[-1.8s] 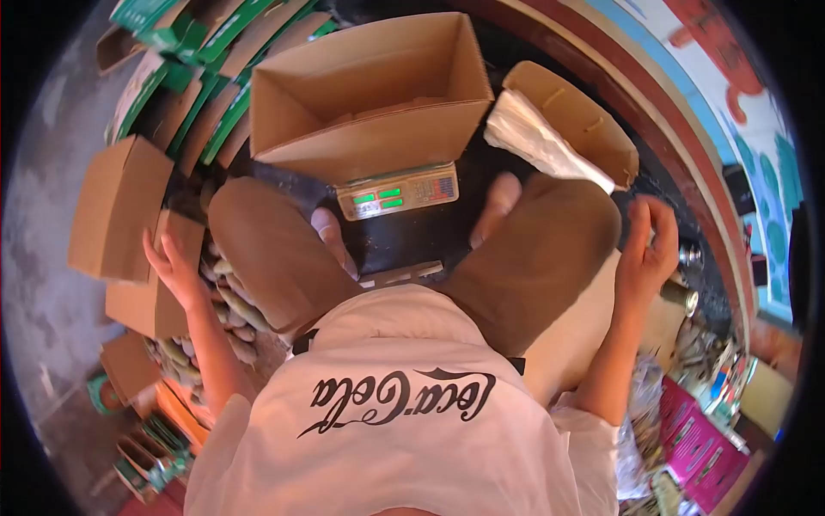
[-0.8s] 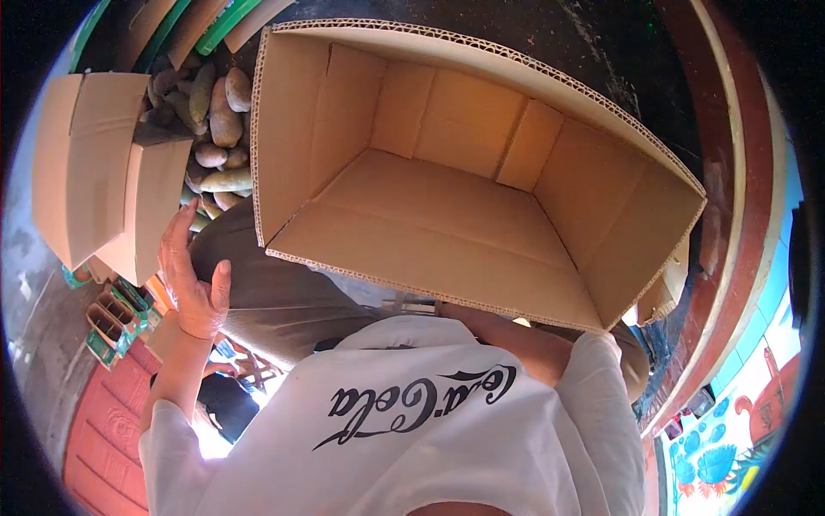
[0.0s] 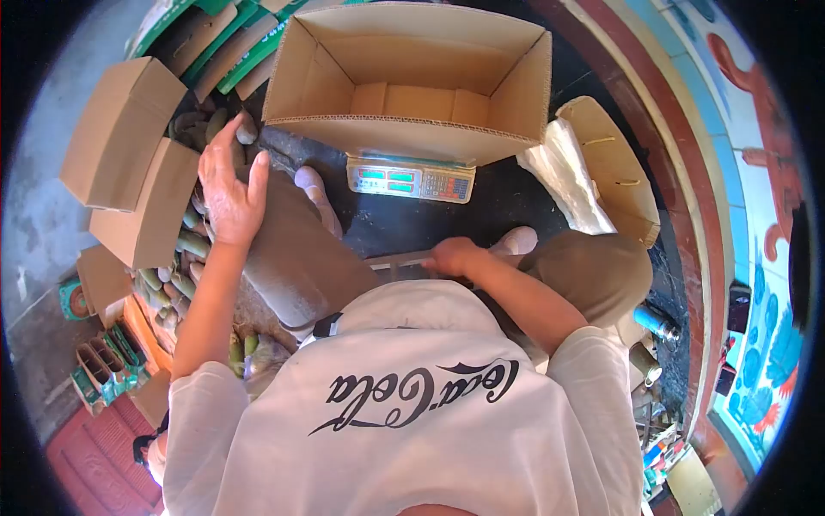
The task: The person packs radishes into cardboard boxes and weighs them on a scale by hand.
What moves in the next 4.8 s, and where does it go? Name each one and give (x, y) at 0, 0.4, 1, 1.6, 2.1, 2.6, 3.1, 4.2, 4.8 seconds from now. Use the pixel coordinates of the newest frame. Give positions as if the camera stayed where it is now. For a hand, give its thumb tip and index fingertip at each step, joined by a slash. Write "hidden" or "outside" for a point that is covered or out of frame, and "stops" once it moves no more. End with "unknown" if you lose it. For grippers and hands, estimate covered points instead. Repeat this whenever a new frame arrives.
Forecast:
open brown cardboard box: (412, 84) (412, 84) (412, 84) (416, 113) (417, 125) (412, 136) (402, 112) (414, 92) (411, 92)
left hand: (265, 152)/(240, 119) (225, 117)/(222, 93) (282, 104)/(300, 114) unknown
right hand: (423, 266)/(439, 264) (476, 218)/(474, 217) (515, 143)/(508, 148) (516, 148)/(504, 148) (509, 153)/(496, 154) (503, 156)/(490, 158) (475, 169)/(480, 171) (592, 198)/(591, 191) (596, 281)/(603, 275)

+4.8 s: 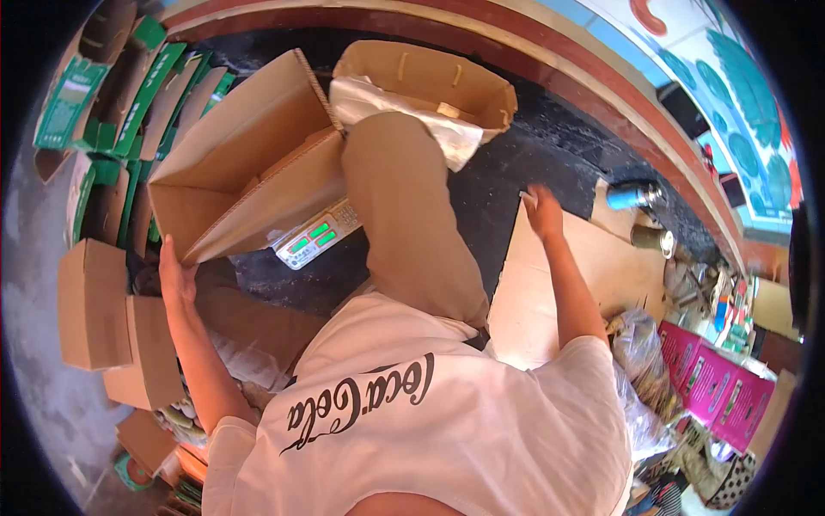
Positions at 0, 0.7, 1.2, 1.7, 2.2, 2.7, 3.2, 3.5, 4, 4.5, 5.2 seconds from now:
small wooden folding stool: (363, 291) (363, 291) (363, 291) (368, 308) (349, 302) stops
green radish: hidden hidden hidden hidden hidden hidden (217, 361) (217, 361) (193, 342) (279, 300) (279, 300)
clear plastic bag: hidden hidden hidden hidden hidden hidden hidden hidden hidden (399, 114) (417, 80)
left hand: (166, 235)/(173, 230) (147, 264)/(134, 258) (106, 270)/(96, 260) (119, 225)/(118, 217) (118, 211)/(122, 205) (106, 235)/(104, 224) (176, 335)/(171, 334) (243, 348)/(239, 349) (186, 341)/(179, 337) (127, 311)/(118, 302) (410, 54)/(402, 55)
right hand: (524, 196)/(529, 186) (544, 201)/(542, 200) (343, 283)/(347, 273) (362, 326)/(379, 320) (357, 337)/(370, 329) (294, 260)/(310, 253) (225, 207)/(215, 189) (253, 211)/(238, 195) (404, 57)/(407, 53) (425, 97)/(432, 101) (453, 59)/(453, 55)

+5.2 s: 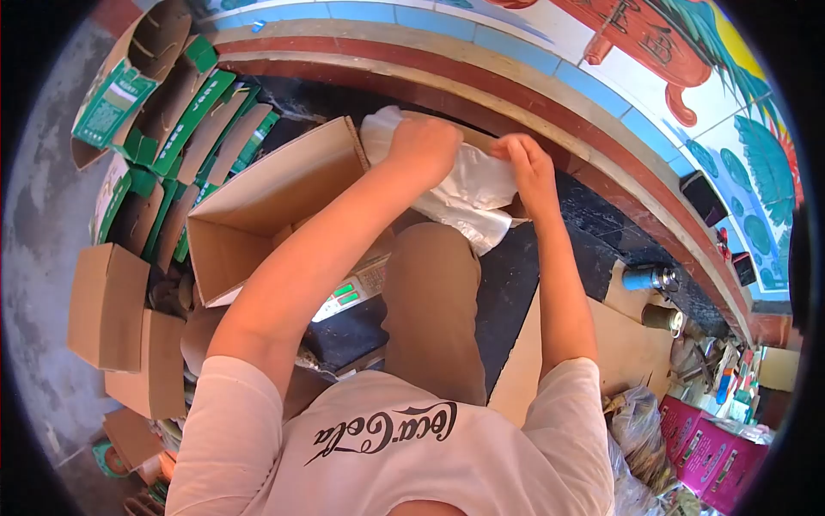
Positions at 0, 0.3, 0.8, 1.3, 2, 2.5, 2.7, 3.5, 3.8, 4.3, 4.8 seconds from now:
clear plastic bag: (458, 174) (477, 184) (501, 178) (267, 247) (257, 347) (249, 345) (256, 316) (253, 297) (243, 314) (254, 311) (245, 319)
left hand: (454, 148)/(447, 146) (456, 149)/(452, 150) (451, 135)/(462, 128) (161, 296)/(161, 273) (191, 362)/(196, 342) (172, 343)/(203, 323) (189, 329)/(201, 315) (204, 336)/(211, 326) (222, 346)/(232, 340) (245, 355)/(218, 332) (299, 343)/(299, 342)
right hand: (494, 156)/(495, 150) (481, 220)/(490, 212) (522, 231)/(529, 225) (525, 235)/(533, 220) (412, 251)/(417, 223) (330, 303)/(331, 292) (319, 244)/(322, 247) (313, 223)/(320, 230) (296, 277)/(304, 274) (292, 328)/(296, 324) (314, 312)/(314, 316)

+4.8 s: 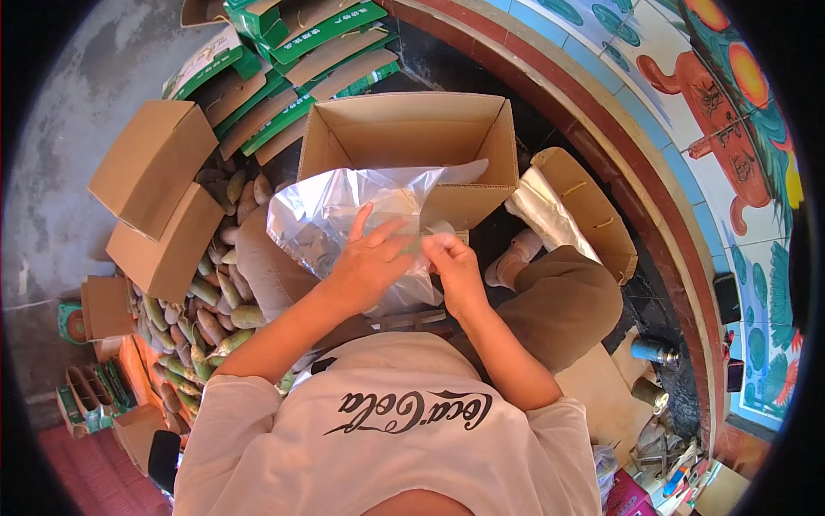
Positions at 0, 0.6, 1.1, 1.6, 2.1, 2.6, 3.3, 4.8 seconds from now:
clear plastic bag: (355, 219) (400, 239) (403, 243) (424, 274) (398, 277) (401, 264) (382, 205) (411, 256)
left hand: (400, 265)/(403, 263) (391, 240)/(401, 223) (415, 278)/(425, 213) (408, 239)/(404, 237) (424, 253)/(421, 244) (402, 227)/(403, 218) (405, 242)/(409, 249) (423, 272)/(424, 281)
right hand: (430, 242)/(425, 246) (664, 329)/(671, 319) (434, 280)/(432, 271) (479, 281)/(480, 258) (431, 263)/(422, 222) (444, 235)/(450, 242) (410, 267)/(427, 264) (434, 298)/(438, 299)

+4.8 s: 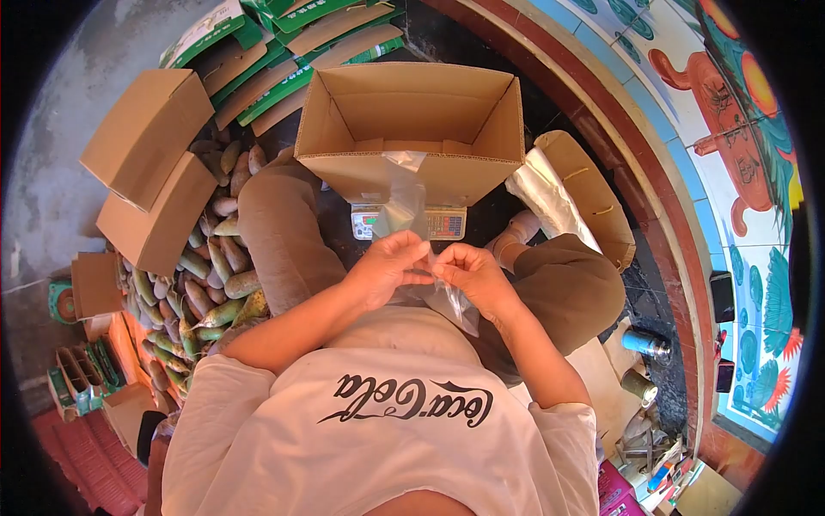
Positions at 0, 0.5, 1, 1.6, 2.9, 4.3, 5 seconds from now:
clear plastic bag: (412, 226) (423, 237) (493, 236) (482, 222) (388, 59) (413, 105) (411, 101)
left hand: (425, 243)/(425, 253) (418, 245)/(416, 249) (364, 273)/(361, 268) (442, 185)/(439, 154) outside (346, 71)/(351, 65) (354, 68)/(357, 61)
right hand: (434, 270)/(438, 272) (449, 248)/(463, 253) (634, 187)/(636, 196) (521, 131)/(552, 138) (624, 88)/(620, 87) (491, 81)/(482, 78) (491, 48)/(483, 32)

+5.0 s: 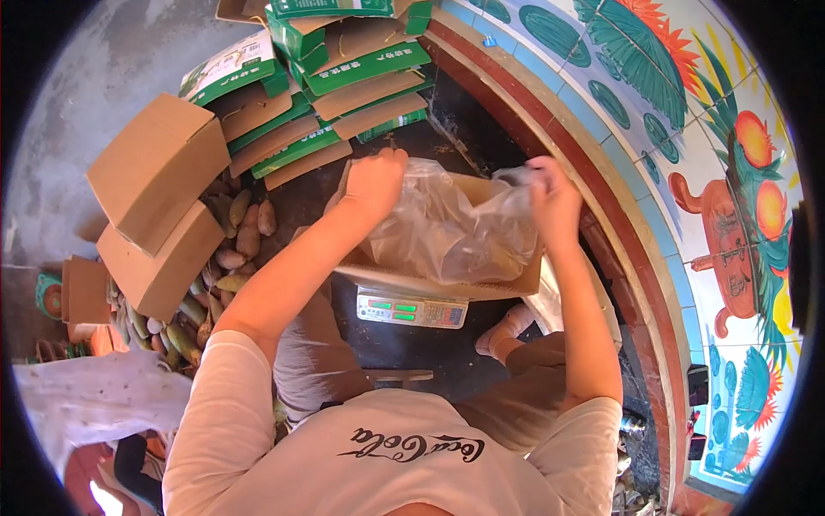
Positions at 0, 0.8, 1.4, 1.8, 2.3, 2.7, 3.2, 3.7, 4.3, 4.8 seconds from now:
clear plastic bag: (445, 226) (423, 242) (399, 236) (399, 234) (426, 232) (441, 231) (442, 235) (440, 235) (416, 235) (460, 244)
left hand: (390, 174)/(394, 165) (364, 207)/(369, 194) (346, 217)/(351, 206) (348, 177)/(348, 176) (351, 154)/(351, 151) (352, 162)/(351, 157) (349, 164)/(350, 157) (346, 174)/(350, 168) (354, 162)/(354, 148) (514, 234)/(518, 230)
right hand: (531, 183)/(528, 164) (486, 247)/(478, 226) (389, 193)/(378, 189) (346, 181)/(353, 170) (356, 175)/(359, 174) (360, 182)/(364, 184) (356, 182)/(357, 188) (360, 182)/(360, 193) (475, 199)/(496, 191) (524, 230)/(529, 219)

